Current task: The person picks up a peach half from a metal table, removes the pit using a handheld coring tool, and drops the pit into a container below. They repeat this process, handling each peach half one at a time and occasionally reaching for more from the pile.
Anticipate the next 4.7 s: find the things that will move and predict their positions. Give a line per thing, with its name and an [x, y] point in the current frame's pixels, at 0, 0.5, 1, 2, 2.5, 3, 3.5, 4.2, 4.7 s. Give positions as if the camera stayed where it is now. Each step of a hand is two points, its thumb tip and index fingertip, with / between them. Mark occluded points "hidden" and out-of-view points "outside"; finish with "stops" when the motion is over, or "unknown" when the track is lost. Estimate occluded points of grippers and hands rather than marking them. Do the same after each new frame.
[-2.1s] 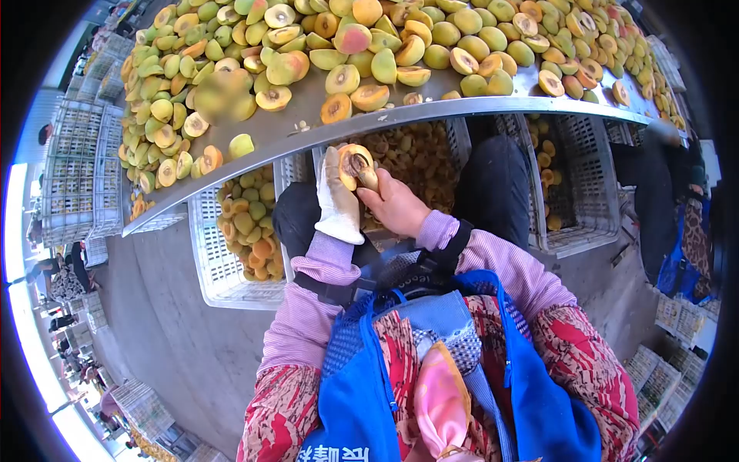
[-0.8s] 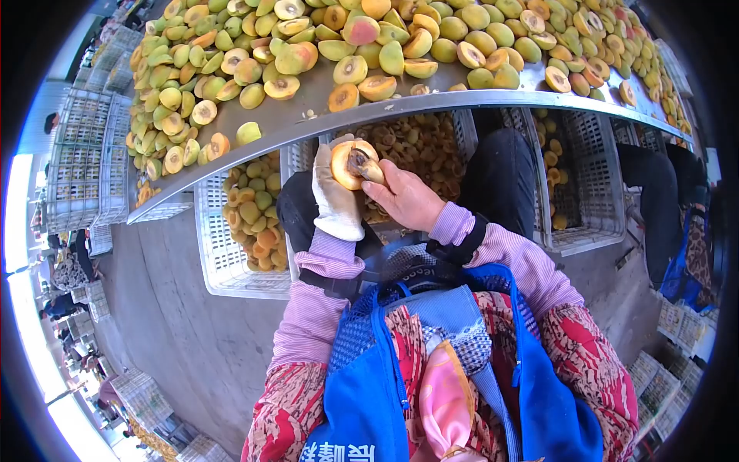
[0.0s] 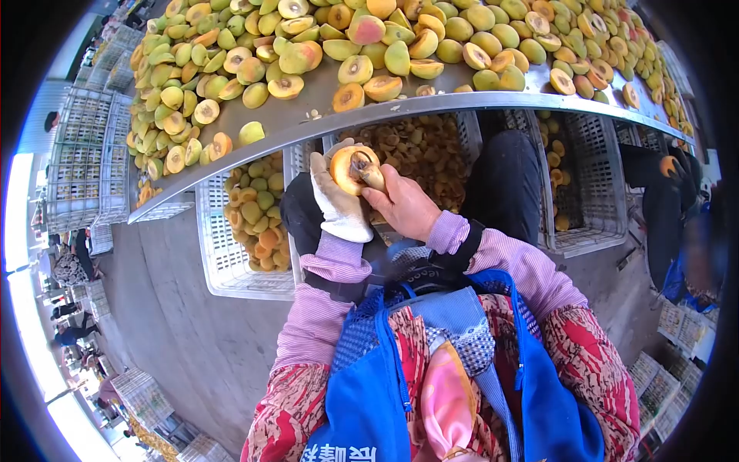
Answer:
wooden-handled coring tool: [371, 174] [373, 182] [361, 155] [381, 178] [395, 181] [393, 193] [393, 184] [385, 197] [385, 191]
large orange peach half: [352, 169] [352, 176] [357, 175] [360, 171] [377, 171] [383, 178] [379, 172] [384, 173] [381, 166]
left hand: [309, 158]/[348, 145] [306, 159]/[351, 148] [325, 151]/[353, 140] [322, 148]/[362, 146] [342, 142]/[379, 145] [372, 149]/[387, 153] [355, 146]/[378, 147] [372, 152]/[381, 150] [359, 148]/[370, 145]
right hand: [366, 192]/[378, 180] [373, 209]/[385, 195] [373, 166]/[373, 150] [378, 198]/[388, 190] [394, 205]/[396, 206] [391, 215]/[393, 212] [394, 208]/[402, 199] [382, 220]/[390, 225] [387, 209]/[393, 192]

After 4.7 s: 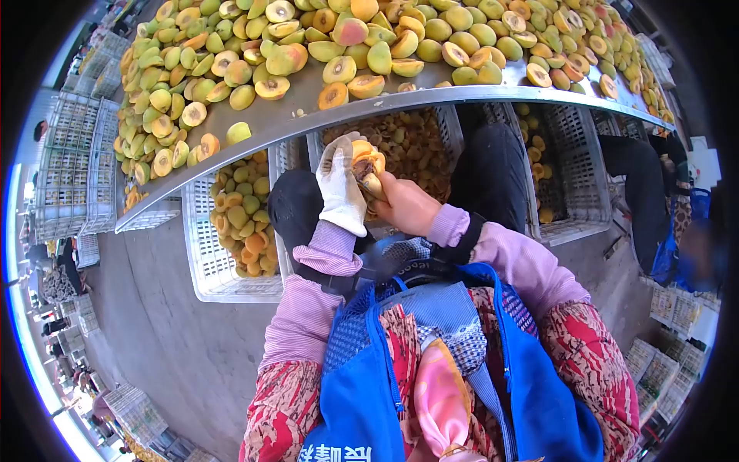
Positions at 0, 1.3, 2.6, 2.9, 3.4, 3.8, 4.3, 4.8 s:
wooden-handled coring tool: [371, 184] [370, 176] [426, 154] [395, 164] [382, 174] [372, 174] [381, 140] [363, 177]
large orange peach half: [366, 159] [352, 164] [380, 134] [358, 146] [228, 189] hidden hidden hidden
yellow peach half: [273, 87] [273, 87] [273, 87] [273, 87] [273, 87] [273, 84] [354, 151] [346, 172]
left hand: [345, 141]/[354, 139] [333, 145]/[336, 140] [357, 112]/[367, 106] [341, 126]/[335, 118] [202, 203]/[211, 196] [275, 78]/[256, 75] [332, 130]/[346, 119] [308, 154]/[347, 149]
right hand: [374, 200]/[379, 184] [377, 193]/[389, 180] [429, 156]/[427, 177] [398, 176]/[406, 164] [376, 189]/[384, 180] [370, 188]/[377, 176] [366, 151]/[366, 151] [363, 196]/[375, 183]

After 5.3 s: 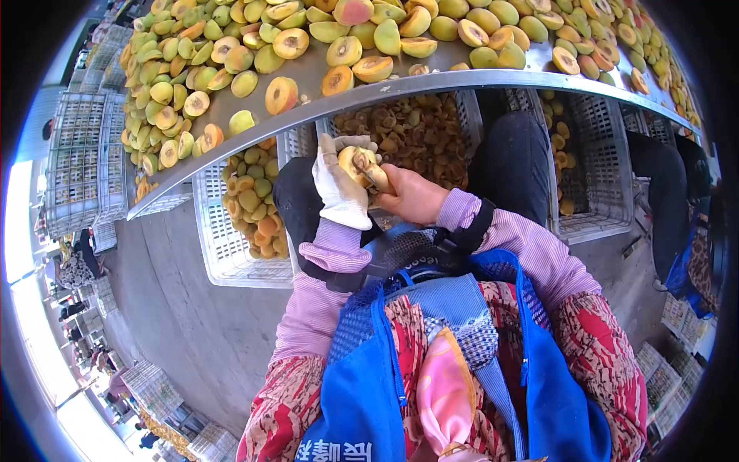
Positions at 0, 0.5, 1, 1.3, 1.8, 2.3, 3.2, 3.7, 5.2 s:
wooden-handled coring tool: [374, 174] [382, 179] [390, 189] [396, 193] [404, 173] [401, 148] [392, 157] [387, 154] [381, 163]
yellow peach half: [354, 165] [364, 165] [374, 178] [380, 182] [379, 162] hidden hidden hidden hidden
pale orange peach half: [211, 137] [211, 137] [211, 137] [211, 137] [211, 137] [211, 137] [211, 137] [211, 137] [354, 160]
left hand: [320, 137]/[357, 141] [342, 129]/[373, 147] [365, 138]/[382, 158] [380, 145]/[392, 165] [358, 125]/[382, 138] [226, 108]/[206, 105] [148, 164]/[135, 180] [166, 154]/[160, 152] [314, 138]/[354, 135]
right hand: [378, 197]/[380, 183] [375, 198]/[378, 197] [392, 214]/[392, 211] [402, 221]/[404, 218] [414, 187]/[413, 191] [393, 162]/[400, 164] [385, 171]/[390, 170] [381, 169]/[384, 167] [374, 184]/[388, 168]

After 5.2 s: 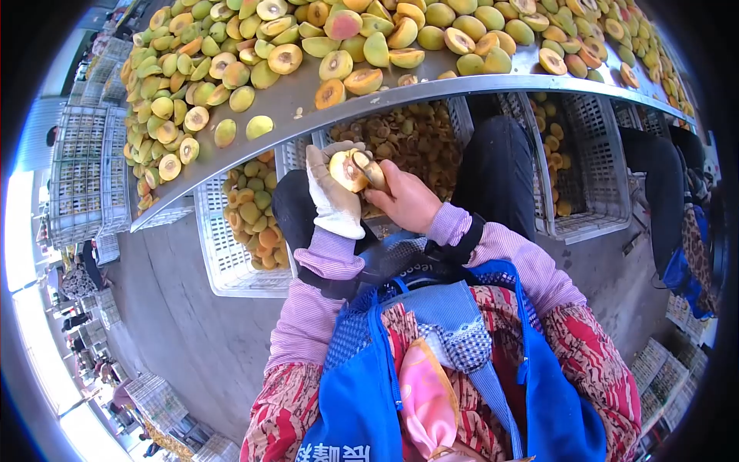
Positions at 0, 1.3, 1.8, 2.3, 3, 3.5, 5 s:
wooden-handled coring tool: [373, 172] [369, 175] [372, 182] [373, 189] [383, 196] [394, 213] [369, 178]
pale orange peach half: [348, 170] [351, 171] [356, 172] [365, 182] [373, 182] hidden hidden
orange peach half: [330, 95] [330, 95] [330, 95] [330, 95] [330, 95] [330, 95] [332, 165]
left hand: [308, 150]/[346, 146] [307, 153]/[352, 151] [319, 138]/[360, 147] [352, 149]/[364, 158] [359, 155]/[374, 160] [389, 180]/[389, 182] [308, 148]/[333, 141]
right hand: [367, 193]/[380, 177] [372, 196]/[378, 179] [382, 201]/[377, 180] [385, 209]/[383, 196] [383, 219]/[390, 214] [397, 238]/[401, 232] [363, 196]/[375, 187]

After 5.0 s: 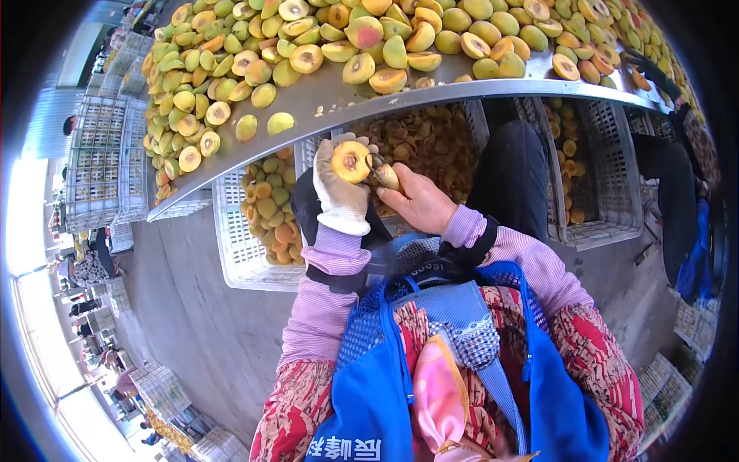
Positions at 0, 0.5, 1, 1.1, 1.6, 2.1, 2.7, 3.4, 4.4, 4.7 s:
wooden-handled coring tool: [386, 176] [376, 176] [386, 175] [385, 185] [387, 186] [385, 182] [389, 176] [393, 181] [395, 192] [394, 196]
orange peach half: [351, 162] [360, 165] [369, 164] [368, 173] [375, 175] [372, 171] [380, 166] [381, 168] [386, 178] [386, 177]
left hand: [328, 144]/[352, 138] [321, 147]/[359, 145] [332, 142]/[376, 146] [329, 148]/[372, 152] [337, 142]/[375, 147] [341, 147]/[372, 151] [363, 151]/[374, 149] [365, 144]/[381, 147] [372, 147]/[390, 162] [372, 153]/[389, 161]
right hand: [379, 192]/[391, 184] [372, 190]/[383, 178] [383, 195]/[389, 193] [382, 204]/[388, 201] [388, 202]/[388, 189] [394, 203]/[397, 195] [396, 193]/[397, 182] [396, 205]/[395, 201] [393, 221]/[401, 216] [391, 219]/[398, 215]

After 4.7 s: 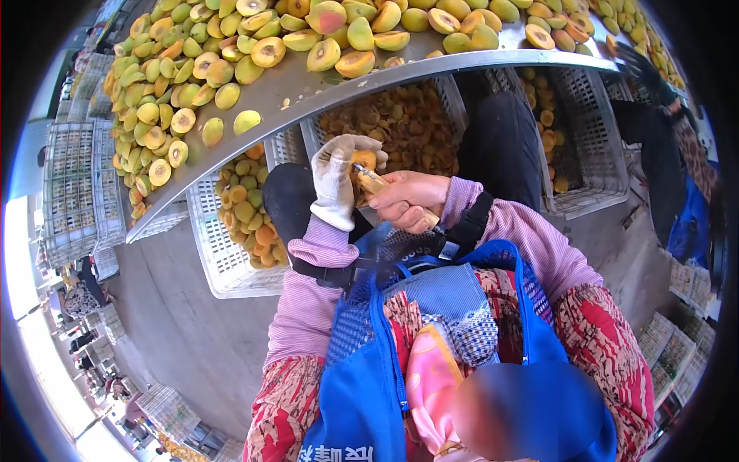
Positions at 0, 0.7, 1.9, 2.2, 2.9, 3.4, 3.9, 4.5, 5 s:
wooden-handled coring tool: [373, 182] [367, 138] [346, 170] [344, 169] [350, 164] [362, 146] [357, 168] [347, 170] [360, 177]
yellow-green peach half: [247, 121] [247, 121] [320, 158] [326, 156] [333, 147] [338, 134] [326, 154] [331, 159] [345, 166]
left hand: [345, 140]/[364, 146] [324, 139]/[340, 136] [283, 144]/[319, 137] [294, 145]/[322, 139] [300, 136]/[328, 130] [308, 128]/[327, 115] [287, 144]/[320, 130] [283, 149]/[333, 139] [304, 133]/[348, 145]
right hand: [372, 207]/[379, 202] [373, 158]/[379, 150] [339, 186]/[349, 172] [342, 185]/[351, 167] [354, 182]/[362, 167] [357, 170]/[357, 167] [352, 189]/[360, 177] [355, 187]/[358, 170] [367, 197]/[367, 186]

